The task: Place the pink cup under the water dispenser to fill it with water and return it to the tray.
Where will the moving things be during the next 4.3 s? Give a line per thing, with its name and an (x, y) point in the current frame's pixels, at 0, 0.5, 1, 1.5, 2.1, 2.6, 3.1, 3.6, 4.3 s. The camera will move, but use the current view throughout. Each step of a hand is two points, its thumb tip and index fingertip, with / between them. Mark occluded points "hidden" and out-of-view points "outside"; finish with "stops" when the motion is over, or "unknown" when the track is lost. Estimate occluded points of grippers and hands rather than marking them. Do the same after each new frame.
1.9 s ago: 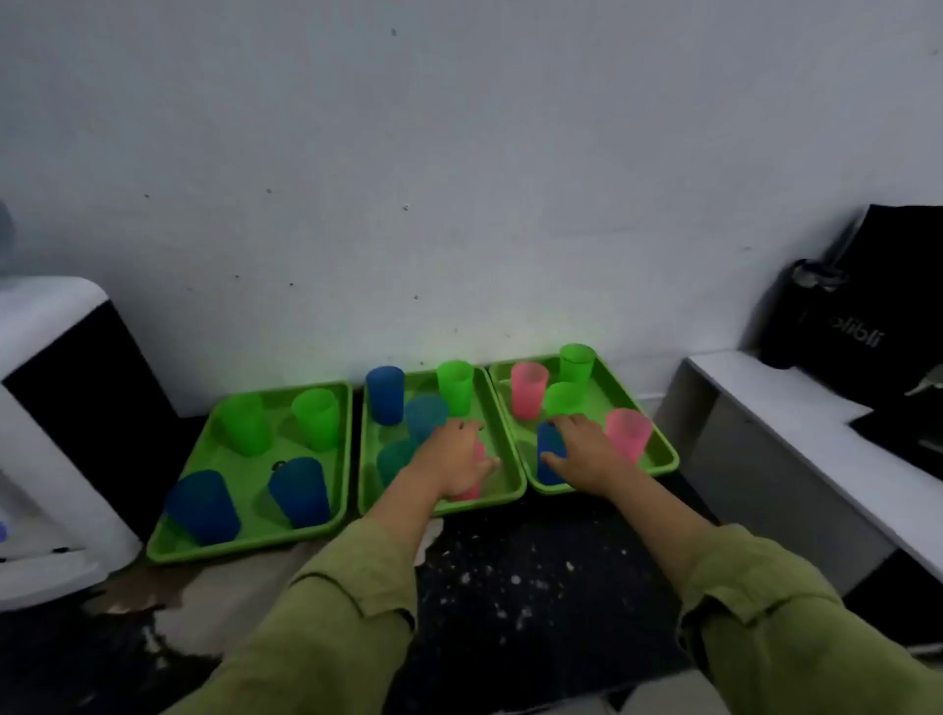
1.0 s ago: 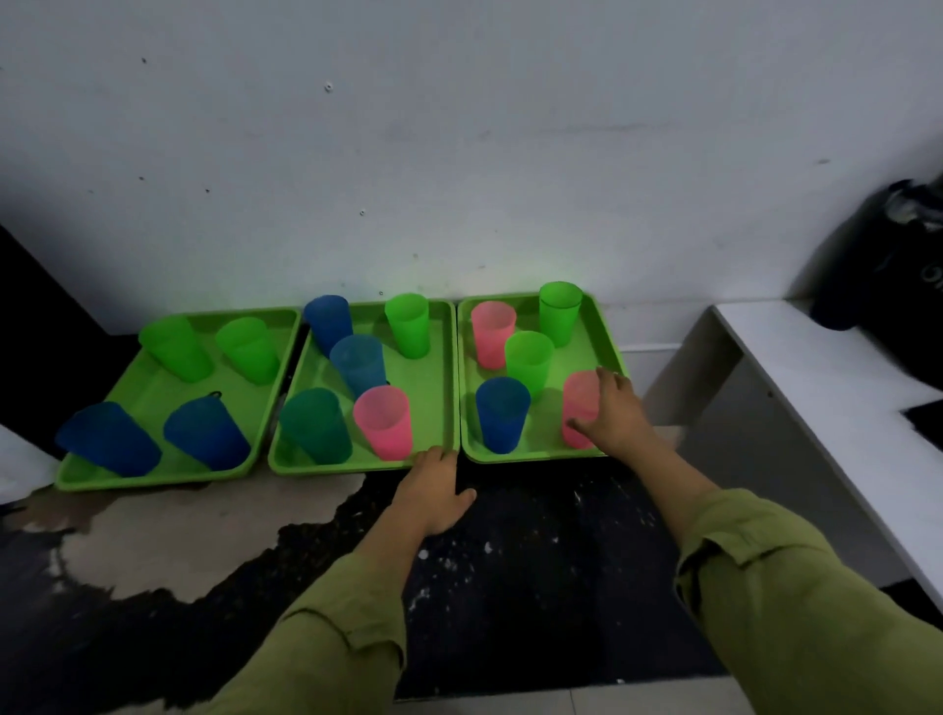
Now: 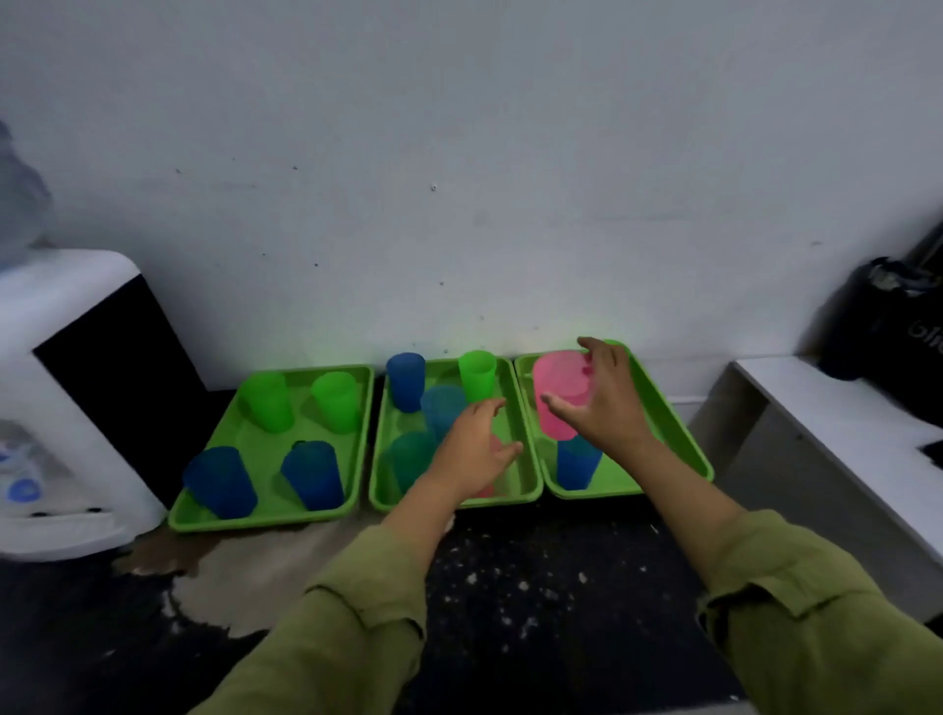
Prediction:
pink plastic cup: (560, 392) (307, 451) (101, 527) outside outside outside outside outside outside
blue dispenser tap lever: (22, 488) (22, 488) (22, 488) (22, 488) (22, 488) (38, 489) outside outside (45, 480)
left hand: (522, 441)/(503, 395) (353, 483)/(327, 435) (156, 548)/(127, 510) (11, 578)/(4, 544) (26, 546)/(31, 497) (27, 542)/(37, 498) (23, 531)/(36, 498) (38, 540)/(37, 494) (42, 541)/(43, 491)
right hand: (542, 401)/(579, 345) (303, 460)/(345, 399) (203, 456)/(231, 437) (19, 463)/(79, 412) (38, 460)/(76, 430) (31, 487)/(53, 487) outside outside (25, 430)/(73, 420)

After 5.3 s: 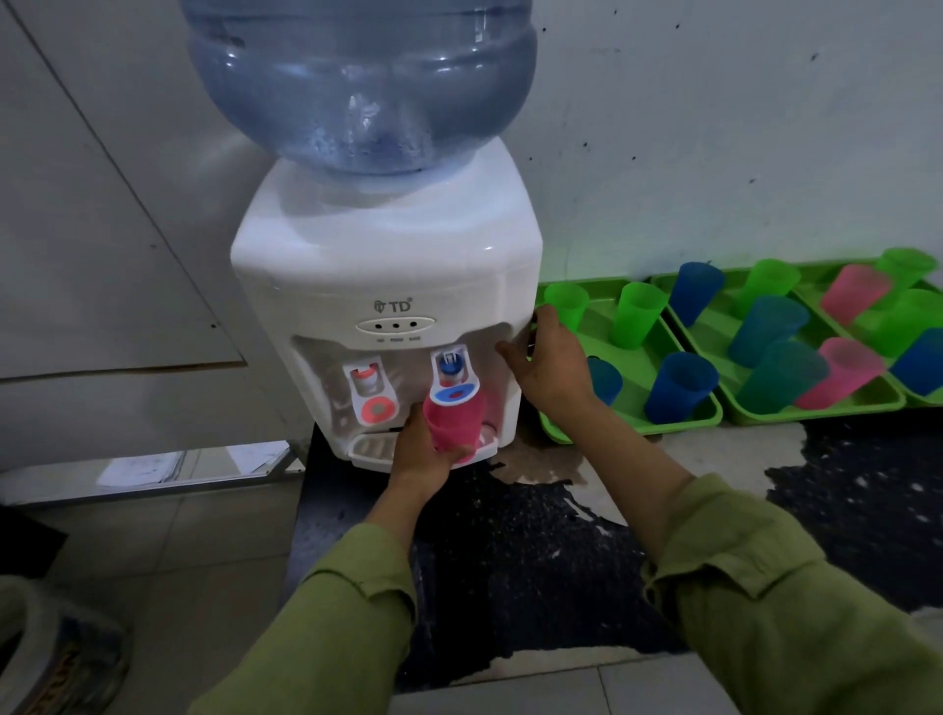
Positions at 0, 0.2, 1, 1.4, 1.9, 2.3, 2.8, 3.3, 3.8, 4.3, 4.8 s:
pink plastic cup: (454, 422) (453, 420) (452, 429) (453, 427) (455, 431) (498, 463) (696, 434) (879, 405) outside outside outside
blue dispenser tap lever: (455, 392) (455, 392) (463, 414) (458, 402) stops
left hand: (477, 452)/(440, 403) (474, 453)/(438, 405) (466, 455)/(439, 410) (475, 452)/(443, 407) (480, 457)/(445, 417) (532, 490)/(484, 454) (752, 475)/(693, 416) (859, 457)/(818, 408) (934, 432)/(912, 398) (925, 410)/(883, 391) (936, 401)/(900, 387)
right hand: (498, 342)/(529, 332) (499, 344)/(527, 334) (467, 396)/(483, 412) (465, 392)/(477, 405) (512, 432)/(524, 439) (587, 482)/(581, 446) (732, 495)/(716, 419) (893, 449)/(905, 398) outside outside outside

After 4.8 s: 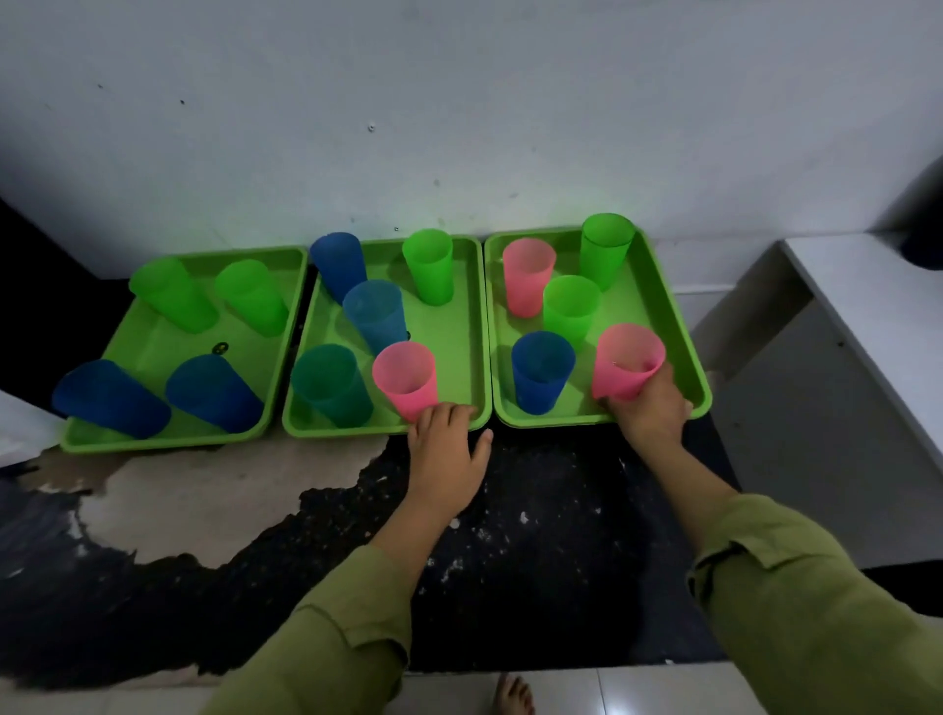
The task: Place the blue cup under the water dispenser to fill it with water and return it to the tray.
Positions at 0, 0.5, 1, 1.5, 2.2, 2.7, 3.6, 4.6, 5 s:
dark blue plastic cup: (541, 372) (541, 367) (516, 361) (298, 423) (66, 470) outside outside outside outside
left hand: (487, 427)/(473, 404) (556, 396)/(514, 337) (527, 394)/(488, 334) (259, 478)/(253, 388) outside outside outside outside outside
right hand: (605, 393)/(649, 372) (605, 411)/(649, 389) (518, 422)/(559, 373) (220, 485)/(273, 405) outside/(34, 457) outside outside stops

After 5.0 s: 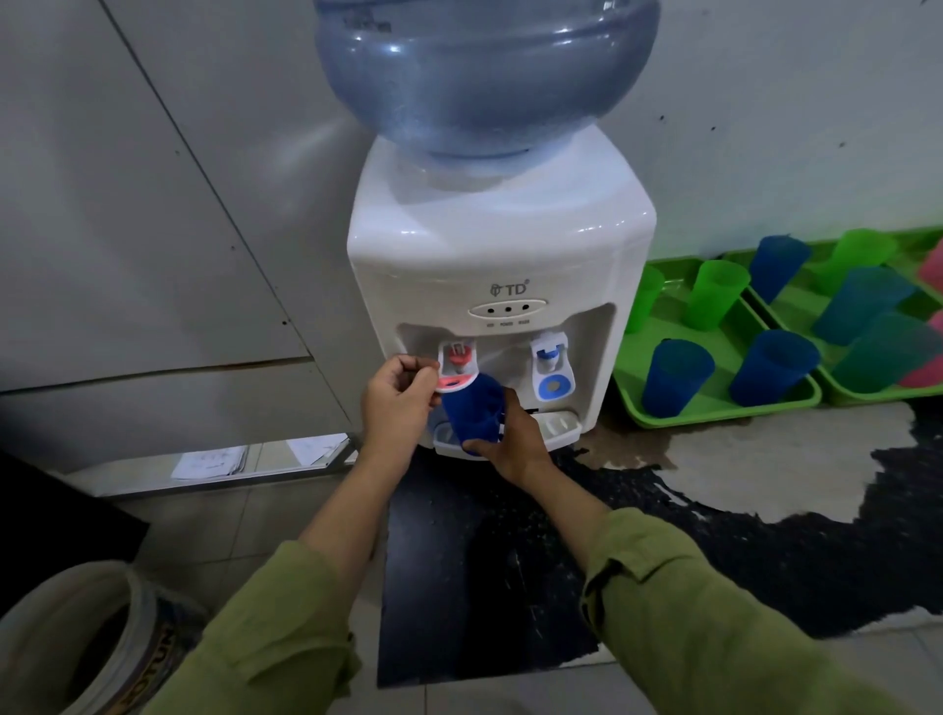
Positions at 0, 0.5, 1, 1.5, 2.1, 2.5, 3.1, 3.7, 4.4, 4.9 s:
dark blue plastic cup: (474, 410) (474, 411) (474, 410) (475, 411) (477, 419) (480, 420) (511, 441) (785, 463) outside outside
red dispenser tap lever: (455, 380) (456, 381) (454, 381) (458, 385) (469, 396) stops
left hand: (430, 368)/(437, 367) (430, 370)/(439, 367) (432, 368)/(433, 375) (440, 376)/(443, 389) (451, 392)/(454, 404) (444, 391)/(444, 391) (476, 452)/(486, 458) (714, 477)/(712, 486) outside outside
right hand: (462, 446)/(487, 393) (465, 447)/(486, 393) (469, 445)/(489, 394) (464, 447)/(488, 394) (463, 443)/(487, 392) (466, 446)/(491, 397) (506, 477)/(526, 428) (799, 508)/(801, 448) outside outside

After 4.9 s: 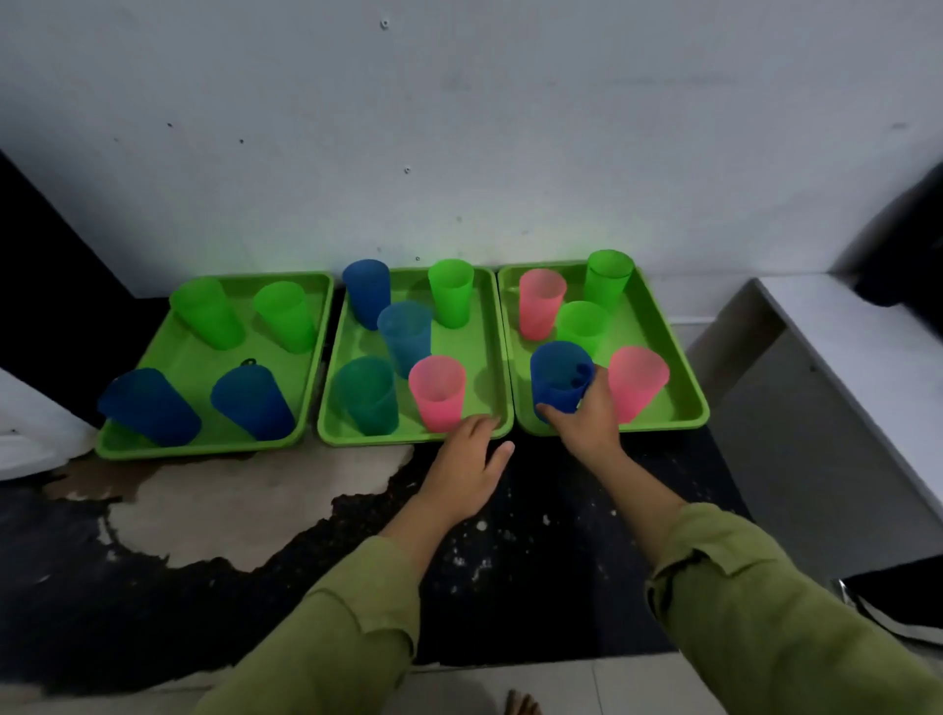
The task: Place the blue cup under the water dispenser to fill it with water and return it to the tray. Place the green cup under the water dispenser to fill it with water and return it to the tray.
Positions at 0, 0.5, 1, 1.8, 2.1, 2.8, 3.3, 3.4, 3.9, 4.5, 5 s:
green plastic cup: (581, 326) (581, 326) (581, 326) (588, 328) (594, 309) (461, 270) (196, 338) (142, 354) (27, 453) outside outside
left hand: (509, 440)/(499, 413) (515, 438)/(501, 415) (551, 342)/(532, 318) (611, 335)/(569, 289) (620, 312)/(578, 273) (485, 265)/(437, 205) (104, 336)/(77, 289) (17, 360)/(1, 322) outside outside outside
right hand: (540, 409)/(576, 374) (536, 418)/(567, 383) (587, 323)/(604, 306) (633, 325)/(645, 303) (634, 320)/(636, 295) (466, 307)/(472, 257) (170, 374)/(191, 321) (109, 395)/(124, 342) outside/(29, 438) outside outside

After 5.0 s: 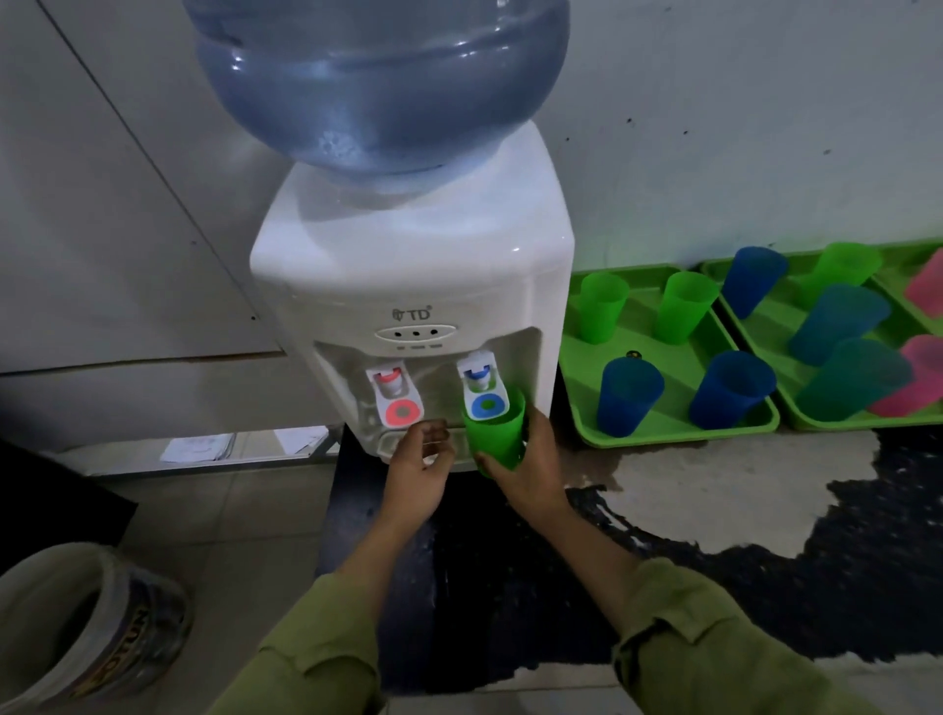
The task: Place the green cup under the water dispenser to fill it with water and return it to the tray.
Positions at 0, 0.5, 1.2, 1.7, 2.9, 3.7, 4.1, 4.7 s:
left hand: (448, 447)/(447, 431) (471, 460)/(457, 425) (504, 444)/(471, 404) (510, 445)/(473, 396) (507, 444)/(468, 393) stops
right hand: (479, 459)/(516, 413) (502, 455)/(512, 424) (498, 407)/(509, 421) (530, 368)/(542, 399) (532, 351)/(558, 331) (527, 350)/(557, 330) (529, 352)/(555, 335) (493, 366)/(524, 398)

